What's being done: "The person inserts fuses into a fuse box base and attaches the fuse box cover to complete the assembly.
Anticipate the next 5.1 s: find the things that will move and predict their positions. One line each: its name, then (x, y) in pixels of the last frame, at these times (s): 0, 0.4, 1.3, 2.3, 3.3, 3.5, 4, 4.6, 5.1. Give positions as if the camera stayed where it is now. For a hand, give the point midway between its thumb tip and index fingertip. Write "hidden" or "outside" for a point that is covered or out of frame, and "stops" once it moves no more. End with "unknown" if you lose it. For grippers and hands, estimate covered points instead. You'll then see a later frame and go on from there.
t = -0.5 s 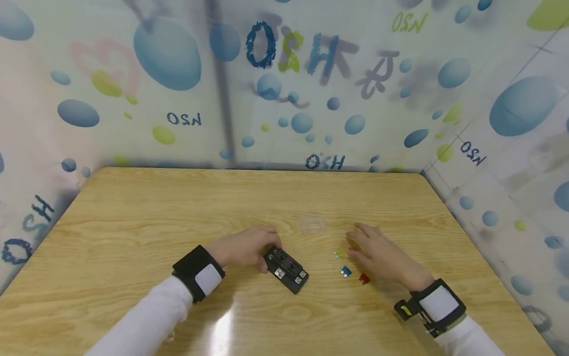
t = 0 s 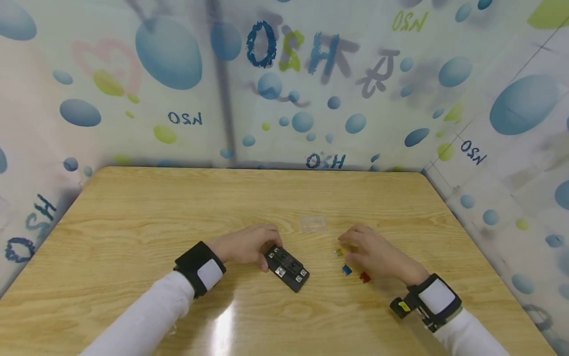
yellow blade fuse: (340, 252) (339, 254) hidden (353, 225) (350, 204) (344, 201) (331, 198) (309, 204) (293, 209)
right hand: (338, 248) (335, 253) (332, 248) (341, 231) (347, 202) (341, 197) (328, 196) (304, 202) (289, 209)

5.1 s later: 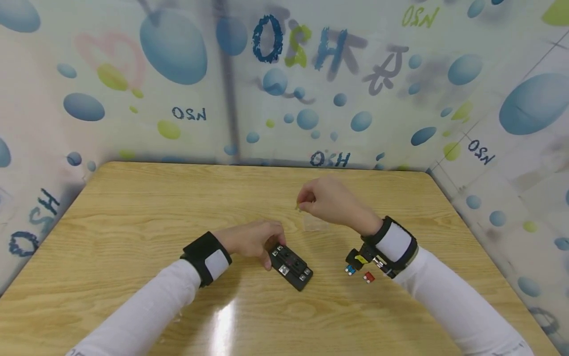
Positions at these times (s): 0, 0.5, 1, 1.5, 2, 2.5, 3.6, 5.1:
yellow blade fuse: (298, 208) (288, 232) hidden hidden hidden hidden hidden hidden
right hand: (294, 207) (285, 232) (282, 245) (285, 248) (285, 251) (285, 251) (280, 253) (287, 248)

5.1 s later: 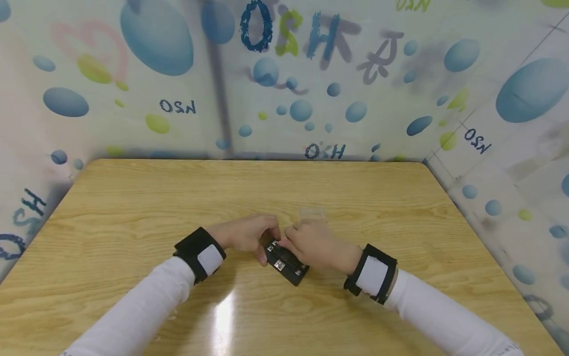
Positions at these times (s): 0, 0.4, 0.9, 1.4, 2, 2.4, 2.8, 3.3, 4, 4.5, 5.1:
orange blade fuse: (357, 251) (357, 251) (357, 251) (357, 251) (357, 251) (357, 251) hidden hidden hidden (354, 227) (336, 210)
right hand: (282, 244) (294, 230) (309, 222) (327, 220) (345, 223) (348, 246) (349, 253) (351, 253) (351, 252) (347, 226) (330, 208)

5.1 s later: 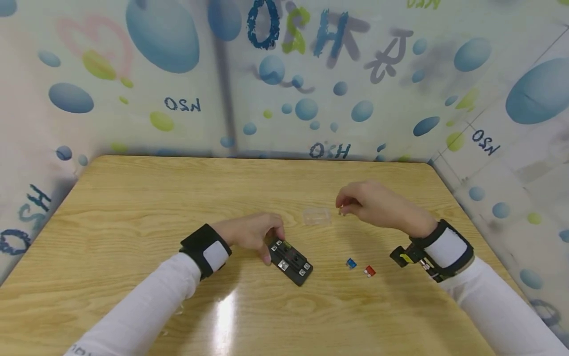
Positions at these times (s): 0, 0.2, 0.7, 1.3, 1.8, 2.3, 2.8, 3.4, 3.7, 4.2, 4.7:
orange blade fuse: (341, 211) (335, 211) (325, 210) (307, 213) (294, 222) (297, 238) (297, 249) hidden hidden hidden hidden
right hand: (335, 209) (329, 210) (320, 210) (299, 218) (287, 228) (292, 241) (294, 252) (297, 254) stops

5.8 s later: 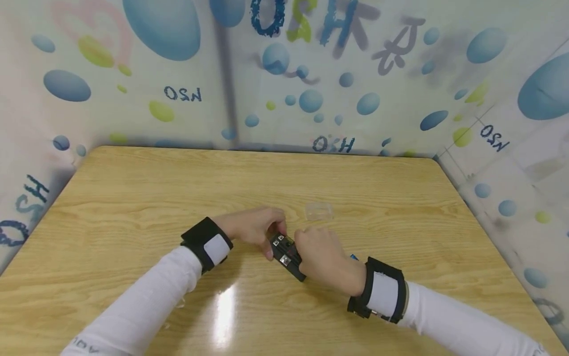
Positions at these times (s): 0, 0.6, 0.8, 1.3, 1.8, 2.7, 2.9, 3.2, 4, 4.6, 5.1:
right hand: (299, 254) (298, 251) (298, 254) (292, 249) (294, 255) (295, 253) (295, 251) (296, 245) (322, 223) (331, 235) (340, 258)

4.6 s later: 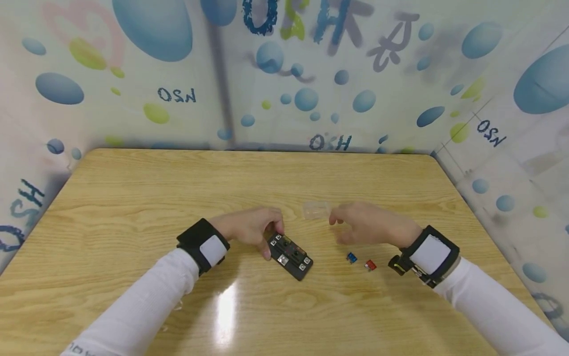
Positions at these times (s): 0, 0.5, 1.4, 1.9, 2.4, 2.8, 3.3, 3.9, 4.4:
blue blade fuse: (351, 257) (351, 257) (350, 256) (350, 255) (343, 239) (343, 233) (339, 228) (336, 226) (329, 219)
right hand: (329, 234) (338, 257) (346, 261) (345, 261) (338, 244) (336, 238) (332, 232) (329, 226) (323, 221)

